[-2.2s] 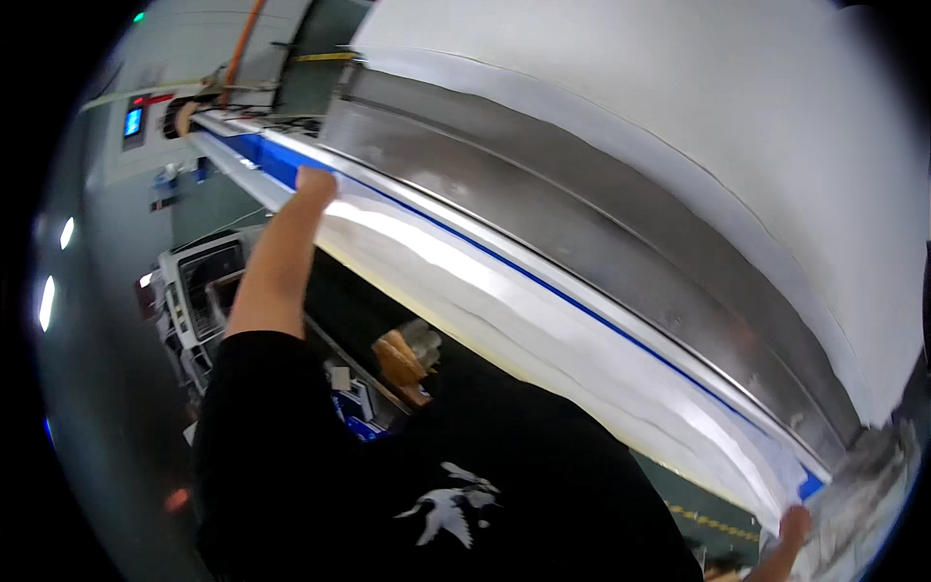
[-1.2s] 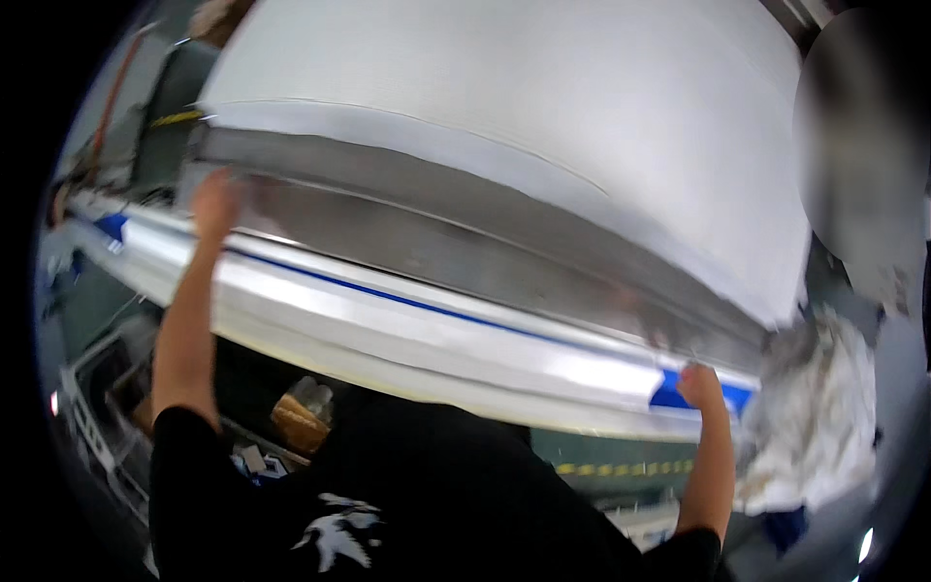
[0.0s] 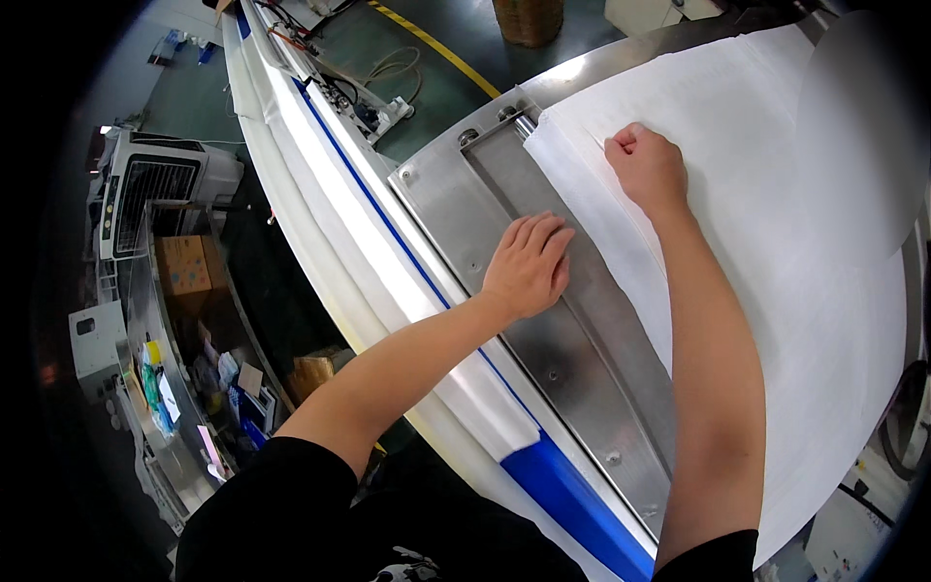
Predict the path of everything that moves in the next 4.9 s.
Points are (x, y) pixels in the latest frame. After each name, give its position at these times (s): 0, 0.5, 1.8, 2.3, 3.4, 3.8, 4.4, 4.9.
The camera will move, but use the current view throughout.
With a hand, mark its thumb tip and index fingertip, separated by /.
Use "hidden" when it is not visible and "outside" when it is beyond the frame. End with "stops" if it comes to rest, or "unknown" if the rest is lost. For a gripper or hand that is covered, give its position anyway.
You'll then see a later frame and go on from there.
long bundle of white sheets: (652, 298) (644, 284) (644, 277) (614, 328) (627, 393) (588, 427) (516, 440) (512, 448)
left hand: (561, 259)/(571, 231) (559, 161)/(580, 131) (547, 171)/(561, 152) (515, 149)/(548, 142) (490, 105)/(503, 105) (389, 138)/(405, 137) (350, 250)/(348, 243) (378, 185)/(372, 179)
right hand: (614, 144)/(620, 148) (620, 146)/(627, 150) (624, 151)/(628, 155) (732, 475)/(724, 477) outside/(738, 576) outside outside outside

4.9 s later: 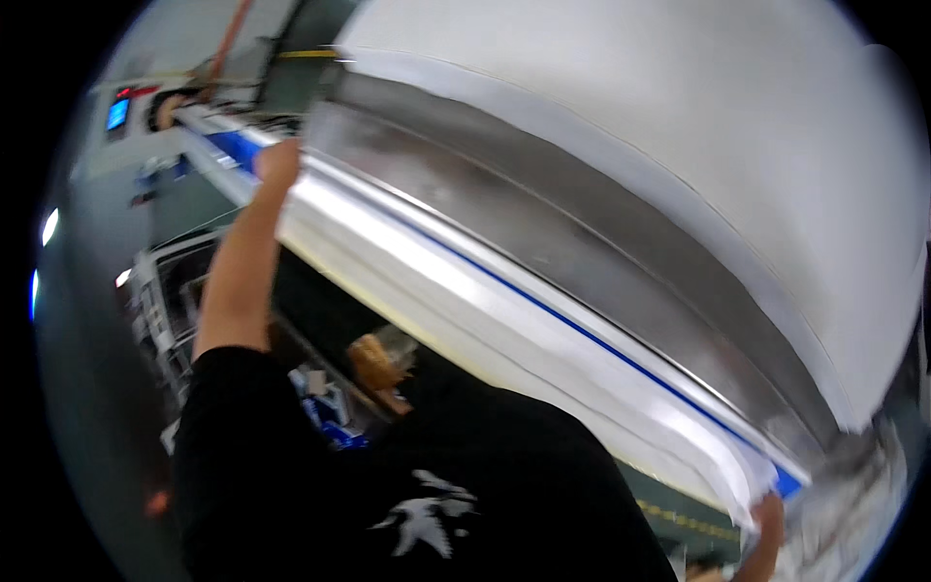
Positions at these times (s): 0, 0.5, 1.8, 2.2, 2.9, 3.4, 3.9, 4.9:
long bundle of white sheets: hidden hidden (586, 129) (577, 120) (543, 133) (619, 201) (631, 257) (562, 337)
left hand: (298, 154)/(295, 154) (341, 154)/(344, 143) (409, 120)/(401, 100) (388, 90)/(374, 65) (368, 93)/(366, 76) (356, 76)/(371, 67) (321, 72)/(325, 66) (270, 193)/(289, 181)
right hand: (753, 508)/(760, 503) (736, 479)/(742, 472) (401, 31)/(414, 31) (408, 27)/(418, 28) (468, 82)/(488, 81) (822, 337)/(810, 354) (837, 417)/(839, 412) (793, 513)/(797, 500)

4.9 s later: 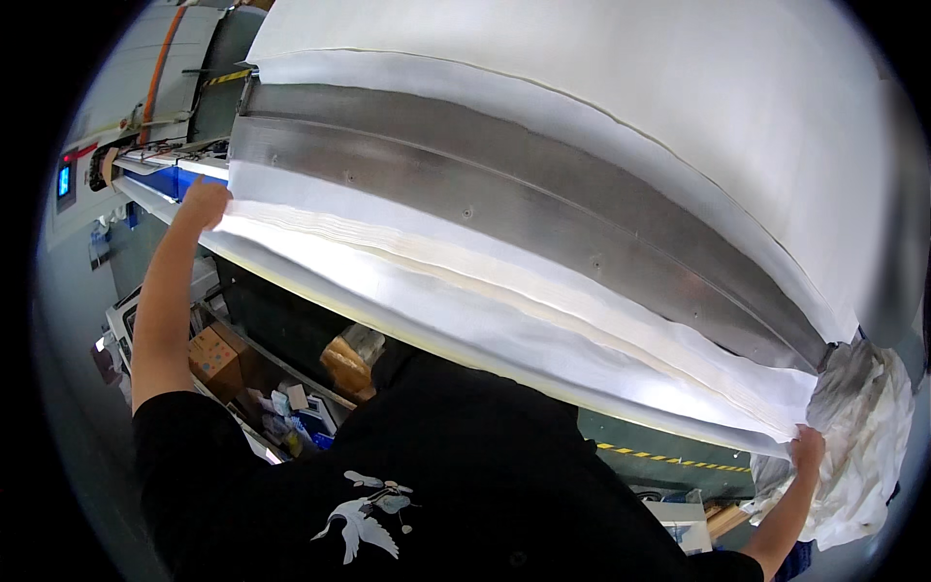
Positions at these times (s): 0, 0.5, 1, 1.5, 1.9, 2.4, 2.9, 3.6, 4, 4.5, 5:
long bundle of white sheets: (516, 298) (486, 299) (515, 317) (484, 302) (484, 302) (484, 302) (484, 302) (484, 302) (484, 302) hidden hidden
long bundle of white sheets: hidden hidden hidden hidden hidden (387, 73) (383, 67) (362, 60) (371, 77) (501, 115) (635, 181)
left hand: (208, 217)/(224, 201) (241, 215)/(238, 213) (256, 171)/(258, 161) (370, 158)/(375, 147) (315, 118)/(305, 104) (327, 114)/(318, 95) (332, 114)/(320, 94) (286, 74)/(277, 52) (285, 82)/(279, 69) (270, 89)/(289, 67) (258, 80)/(264, 75)
right hand: (798, 441)/(799, 427) (773, 442)/(773, 441) (753, 436)/(760, 428) (728, 402)/(741, 389) (709, 347)/(716, 350) (351, 57)/(365, 55) (308, 30)/(319, 27) (312, 25)/(322, 25) (302, 45)/(316, 43) (754, 218)/(752, 236) (825, 336)/(826, 335)

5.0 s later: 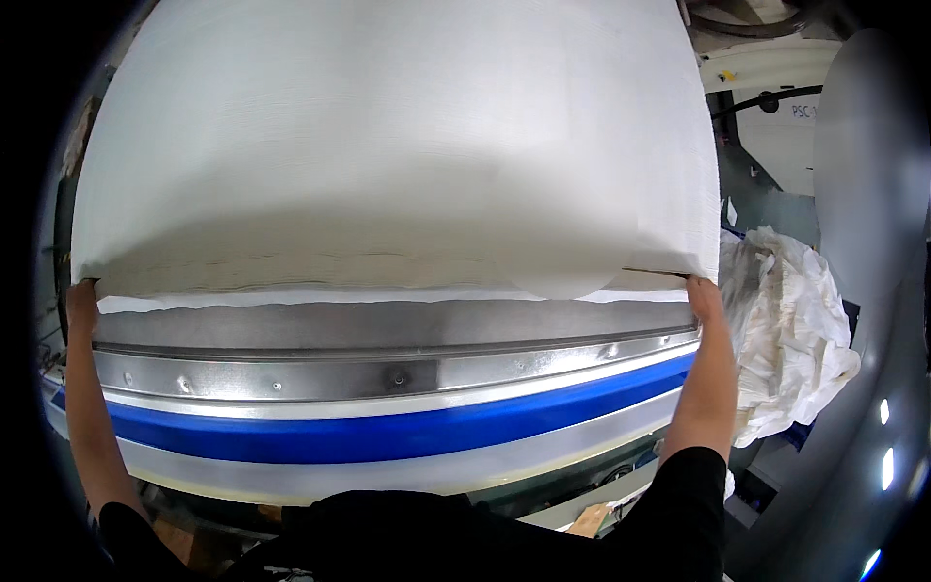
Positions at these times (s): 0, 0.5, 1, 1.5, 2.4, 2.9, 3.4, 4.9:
long bundle of white sheets: (400, 276) (333, 302) (341, 444) (319, 439) (404, 415) (386, 430) (324, 439) hidden
left hand: (87, 290)/(89, 281) (77, 306)/(84, 292) (103, 431)/(106, 419) (128, 423)/(124, 423) (212, 368)/(213, 354) (533, 422)/(539, 408) (517, 418)/(489, 410) (148, 318)/(133, 305)
right hand: (683, 282)/(686, 278) (720, 303)/(717, 288) (709, 377)/(704, 365) (681, 387)/(682, 386) (677, 384)/(678, 380) (660, 421)/(660, 411) (597, 434)/(593, 411) (94, 251)/(102, 241)

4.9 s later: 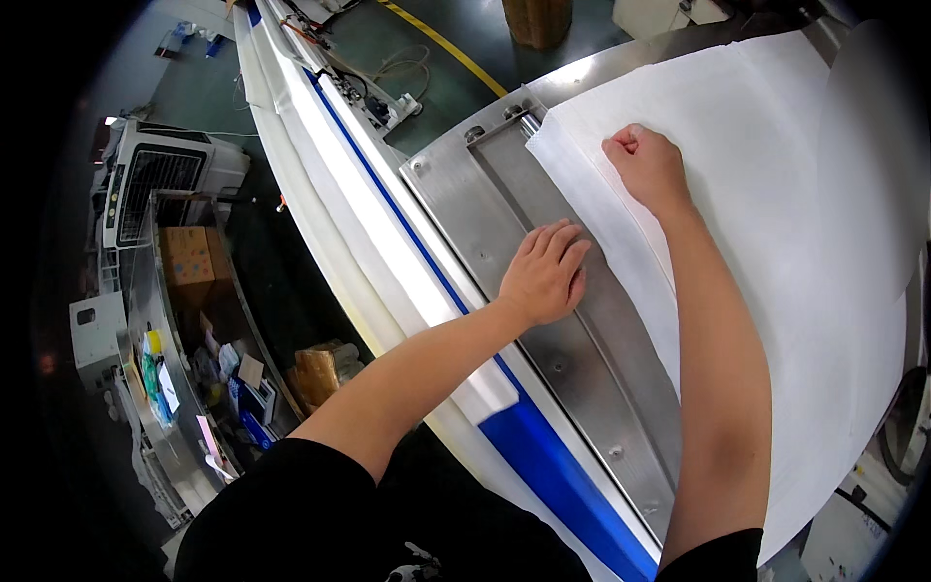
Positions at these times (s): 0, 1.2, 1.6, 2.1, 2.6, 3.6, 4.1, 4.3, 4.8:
long bundle of white sheets: (655, 298) (641, 271) (642, 309) (674, 402) (652, 430) (549, 472) (530, 459) (511, 441) (531, 464)
left hand: (578, 268)/(586, 243) (554, 161)/(574, 134) (513, 166)/(543, 144) (517, 124)/(529, 124) (461, 79)/(465, 78) (340, 226)/(345, 224) (359, 199)/(356, 186) (461, 225)/(468, 208) (629, 534)/(641, 531)
right hand: (610, 145)/(616, 148) (615, 142)/(622, 147) (639, 273)/(647, 270) (743, 532)/(730, 536) (724, 569)/(730, 562) outside outside outside outside

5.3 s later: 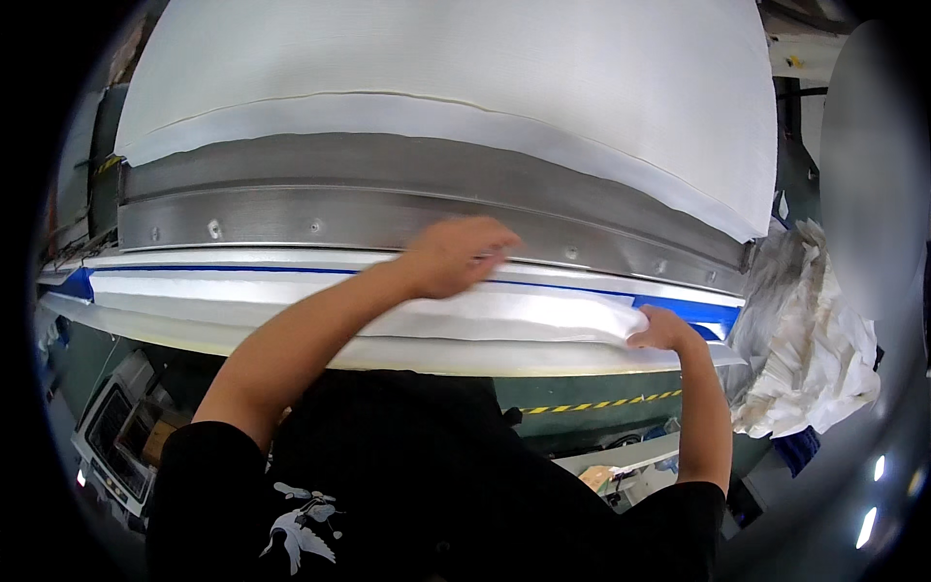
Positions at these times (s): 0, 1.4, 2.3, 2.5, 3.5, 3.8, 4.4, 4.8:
long bundle of white sheets: (371, 298) (109, 293) (109, 293) (109, 293) hidden hidden hidden hidden
long bundle of white sheets: hidden (226, 118) (207, 118) (202, 115) (296, 127) (397, 125) (435, 137) (388, 126)
left hand: (502, 261)/(508, 245) (194, 171)/(181, 157) (145, 146)/(136, 132) (145, 150)/(135, 136) (135, 176)/(144, 145) (137, 161)/(147, 149) (123, 176)/(129, 170) (90, 202)/(98, 188)
right hand: (636, 339)/(641, 321) (152, 106)/(161, 99) (159, 96)/(166, 90) (158, 95)/(166, 89) (515, 117)/(535, 133) (692, 176)/(690, 201) (748, 249)/(747, 235) (788, 293)/(786, 278)

